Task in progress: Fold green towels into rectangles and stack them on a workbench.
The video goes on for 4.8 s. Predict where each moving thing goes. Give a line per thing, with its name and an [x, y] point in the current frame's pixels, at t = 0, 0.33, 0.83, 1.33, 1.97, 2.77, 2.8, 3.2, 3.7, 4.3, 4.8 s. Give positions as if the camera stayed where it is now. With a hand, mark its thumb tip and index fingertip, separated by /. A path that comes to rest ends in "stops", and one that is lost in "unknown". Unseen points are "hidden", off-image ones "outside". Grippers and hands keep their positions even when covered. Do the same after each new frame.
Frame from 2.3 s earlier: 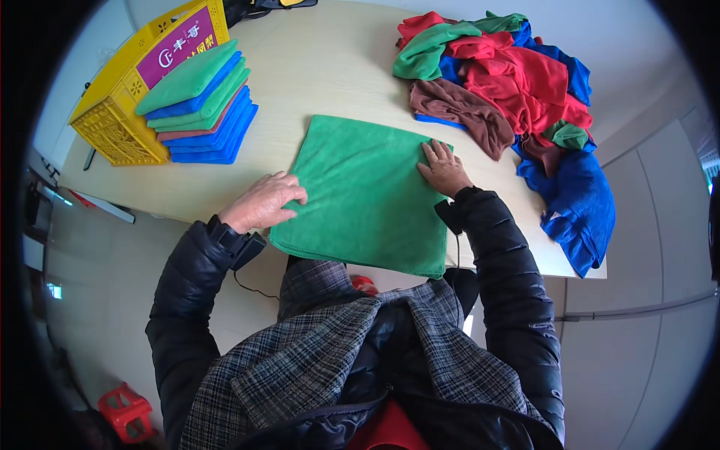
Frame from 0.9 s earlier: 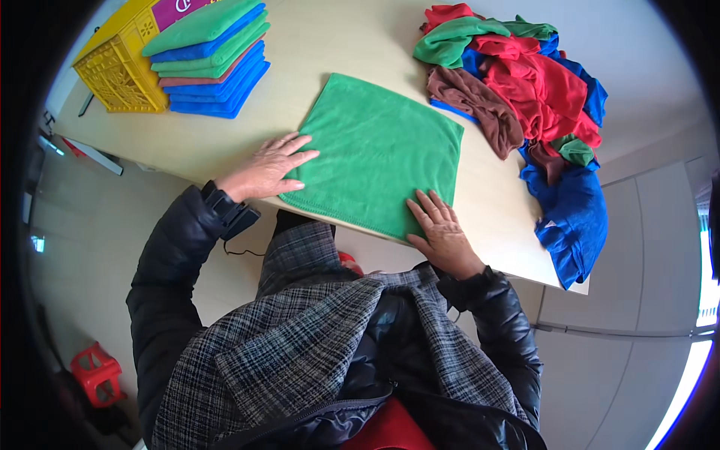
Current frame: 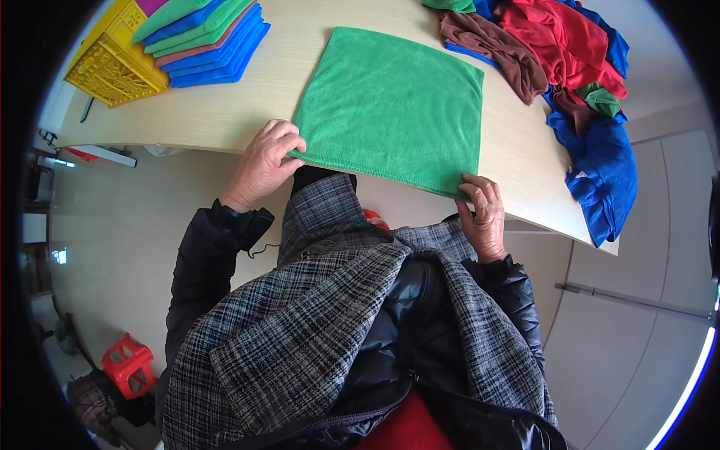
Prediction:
green towel: [390, 109] [393, 109] [394, 110] [394, 113] [393, 99] [394, 114] [393, 115] [391, 123] stops
left hand: [297, 162]/[299, 151] [300, 161]/[297, 150] [295, 164]/[293, 155] [278, 132]/[277, 121] [320, 67]/[320, 55] [301, 108]/[295, 87] [298, 111]/[292, 91] [302, 107]/[287, 87] [307, 96]/[302, 73] [307, 96]/[299, 71] [314, 78]/[304, 54]
right hand: [462, 202]/[462, 186] [462, 202]/[465, 187] [464, 202]/[467, 191] [488, 180]/[490, 172] [474, 100]/[477, 97] [475, 153]/[481, 142] [477, 157]/[483, 147] [476, 152]/[482, 144] [478, 142]/[481, 133] [477, 138]/[484, 128] [477, 123]/[484, 110]

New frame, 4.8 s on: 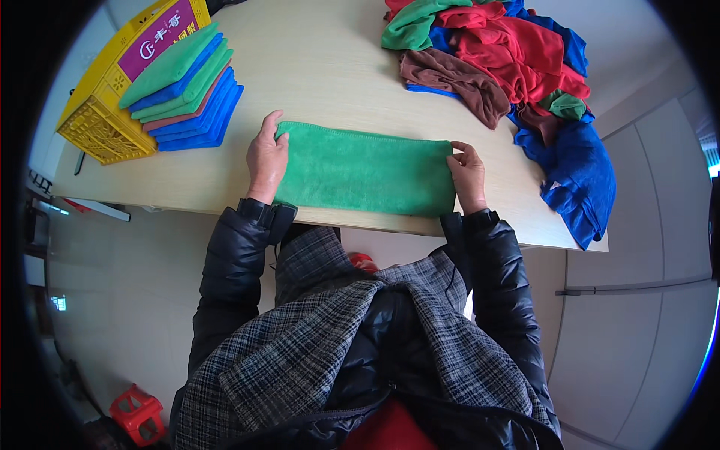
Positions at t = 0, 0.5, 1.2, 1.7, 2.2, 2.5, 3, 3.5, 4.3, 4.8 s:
left hand: [288, 135]/[277, 113] [293, 148]/[282, 122] [347, 196]/[350, 164] [347, 189]/[348, 161] [305, 186]/[302, 160] [377, 211]/[382, 181] [353, 199]/[356, 170] [392, 182]/[402, 160] unknown
right hand: [445, 157]/[451, 143] [447, 174]/[460, 157] [437, 180]/[447, 155] [384, 200]/[392, 173] [459, 211]/[470, 188] [386, 184]/[395, 155] [401, 194]/[407, 163] [398, 244]/[396, 223] unknown

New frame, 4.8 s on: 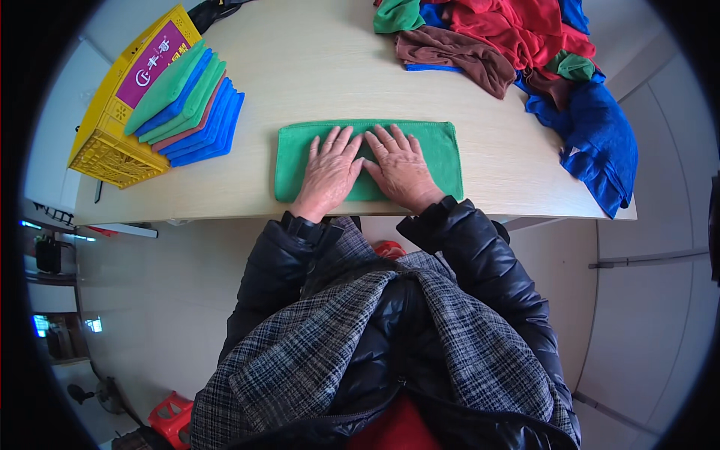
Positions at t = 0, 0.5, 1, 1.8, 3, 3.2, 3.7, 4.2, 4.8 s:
green towel: [368, 161] [368, 161] [368, 161] [368, 161] [370, 156] [366, 155] [362, 151] [397, 145] [400, 150]
left hand: [362, 162]/[358, 134] [332, 151]/[321, 126] [310, 155]/[296, 131] [369, 168]/[364, 139] [295, 139]/[303, 135] [288, 126]/[298, 124] [318, 100]/[323, 99] [421, 130]/[413, 133] [438, 144]/[424, 145]
right hand: [365, 165]/[371, 134] [401, 153]/[413, 125] [427, 154]/[442, 128] [374, 173]/[379, 140] [369, 181]/[371, 150] [366, 178]/[368, 148] [353, 187]/[354, 157] [368, 221]/[360, 200] [375, 228]/[364, 209]

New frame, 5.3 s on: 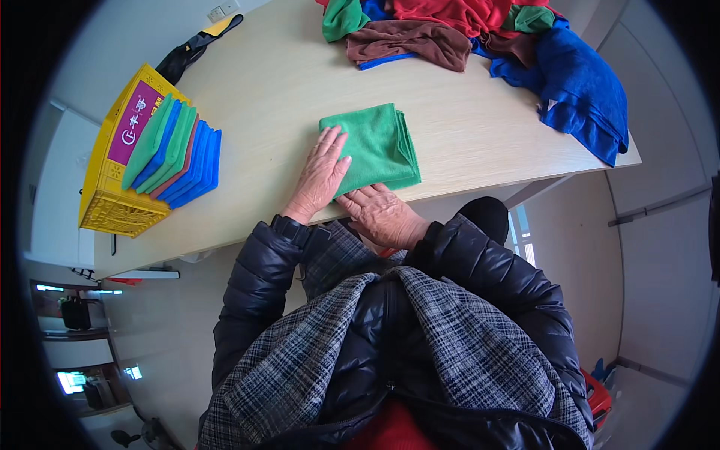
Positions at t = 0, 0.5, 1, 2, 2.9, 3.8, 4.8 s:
left hand: [348, 159]/[342, 136] [357, 170]/[352, 138] [359, 174]/[349, 141] [355, 156]/[339, 129] [349, 191]/[348, 168] [338, 198]/[342, 171] [359, 170]/[349, 143]
right hand: [354, 224]/[339, 199] [343, 183]/[342, 155] [373, 148]/[382, 119] [359, 151]/[367, 120] [361, 150]/[369, 120] unknown

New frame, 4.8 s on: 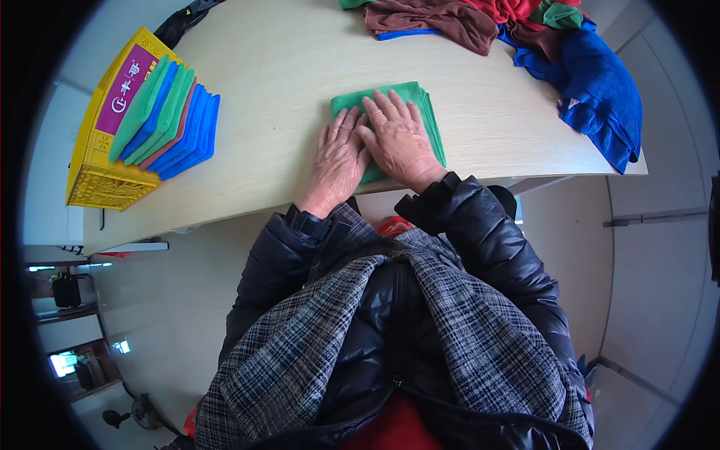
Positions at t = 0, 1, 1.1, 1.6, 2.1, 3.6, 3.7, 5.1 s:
left hand: [371, 145]/[363, 115] [363, 155]/[355, 123] [364, 157]/[354, 126] [389, 179]/[382, 148] [378, 161]/[376, 138] [401, 142]/[380, 106] unknown
right hand: [361, 131]/[369, 100] [417, 158]/[426, 128] [415, 153]/[421, 125] [394, 120]/[389, 94] [383, 140]/[388, 106] [381, 139]/[398, 105] [382, 139]/[398, 105] [372, 142]/[377, 106]

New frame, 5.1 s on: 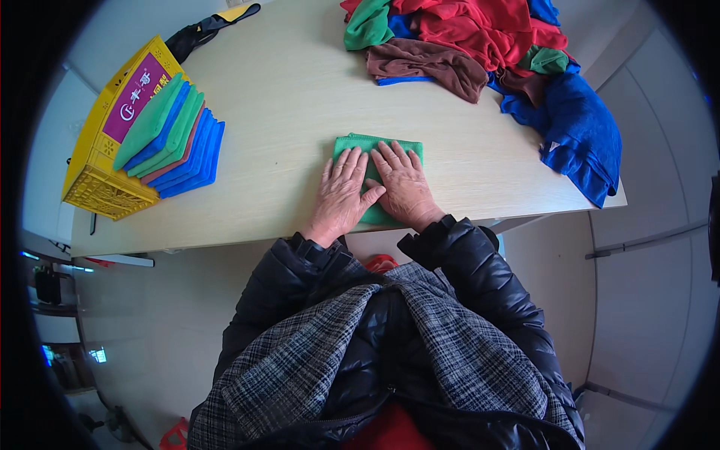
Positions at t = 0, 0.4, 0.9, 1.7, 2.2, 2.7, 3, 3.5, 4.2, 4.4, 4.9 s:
right hand: [366, 184]/[373, 151] [371, 195]/[376, 161] [375, 190]/[379, 159] [372, 188]/[378, 157] [382, 176]/[396, 146] [369, 192]/[379, 158] [374, 191]/[378, 157] [375, 187]/[387, 157] [338, 195]/[339, 161] [353, 184]/[356, 151] unknown

